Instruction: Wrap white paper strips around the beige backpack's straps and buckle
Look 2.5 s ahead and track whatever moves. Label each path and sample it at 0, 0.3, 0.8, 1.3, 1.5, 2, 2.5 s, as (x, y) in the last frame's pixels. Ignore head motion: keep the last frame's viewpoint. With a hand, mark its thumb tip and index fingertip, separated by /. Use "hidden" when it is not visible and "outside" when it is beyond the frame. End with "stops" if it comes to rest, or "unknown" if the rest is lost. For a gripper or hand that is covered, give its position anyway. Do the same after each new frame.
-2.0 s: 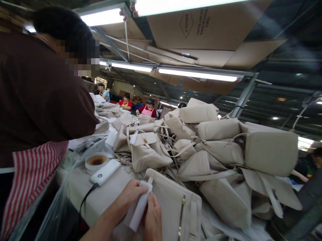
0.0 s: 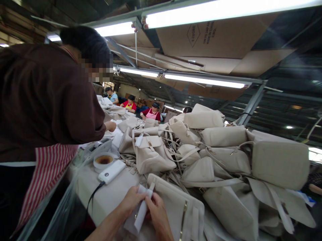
beige backpack with gold zipper: (172, 213) (171, 216) (170, 206) (171, 221) (172, 221) (172, 220) (168, 226)
white paper strip: (139, 211) (139, 216) (144, 208) (148, 199) (149, 196) (143, 218) (142, 217)
left hand: (149, 196)/(148, 198) (146, 201)/(147, 201) (140, 206)/(143, 205) (145, 203)/(149, 202) (145, 207)/(150, 201) (151, 199)/(145, 203) (154, 200)/(151, 205)
right hand: (145, 194)/(144, 198) (147, 198)/(146, 203) (148, 200)/(148, 207) (148, 202)/(146, 208) (152, 197)/(147, 207) (153, 194)/(151, 205) (153, 191)/(152, 205)

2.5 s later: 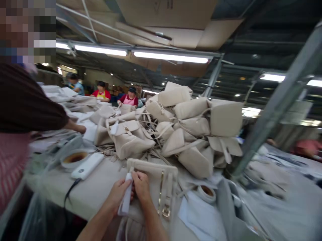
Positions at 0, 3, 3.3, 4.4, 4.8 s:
beige backpack with gold zipper: (150, 194) (153, 174) (153, 174) (153, 174) (154, 177)
white paper strip: (126, 196) (132, 186) (133, 186) (131, 184) (131, 187)
left hand: (136, 179)/(134, 183) (133, 176)/(136, 185) (131, 174)/(132, 185) (128, 176)/(134, 175) unknown
right hand: (134, 172)/(135, 183) (132, 180)/(141, 185) (136, 184)/(140, 187) (130, 181)/(133, 183) unknown

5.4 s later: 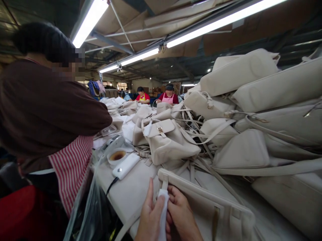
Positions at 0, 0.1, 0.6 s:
right hand: (158, 195)/(159, 190) (159, 195)/(157, 191) (165, 196)/(158, 188)

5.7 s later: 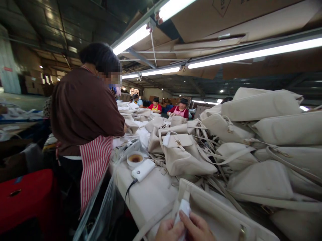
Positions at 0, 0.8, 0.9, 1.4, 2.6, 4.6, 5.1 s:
beige backpack with gold zipper: (214, 222) outside outside outside hidden outside hidden
white paper strip: (182, 216) (186, 221) (185, 219) (181, 225) hidden (182, 223) hidden
left hand: (181, 216)/(184, 225) (195, 232)/(183, 237) (196, 233)/(183, 237) (190, 228)/(189, 233) unknown
right hand: (178, 209)/(177, 222) (183, 206)/(185, 222) (188, 211)/(191, 227) (184, 239)/(181, 233) unknown

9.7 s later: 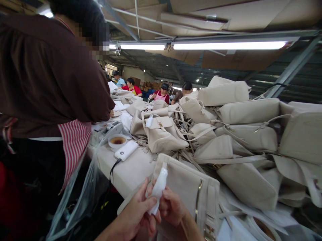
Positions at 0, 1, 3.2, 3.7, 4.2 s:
beige backpack with gold zipper: (185, 195) (182, 196) (181, 199) (183, 188) (176, 192)
white paper strip: hidden hidden outside (209, 201) (208, 204)
left hand: (158, 195)/(150, 182) (152, 196)/(149, 176) (228, 222)/(216, 214) (215, 219)/(211, 213) (207, 220)/(208, 212)
right hand: (162, 193)/(154, 190) (165, 199)/(164, 184) unknown

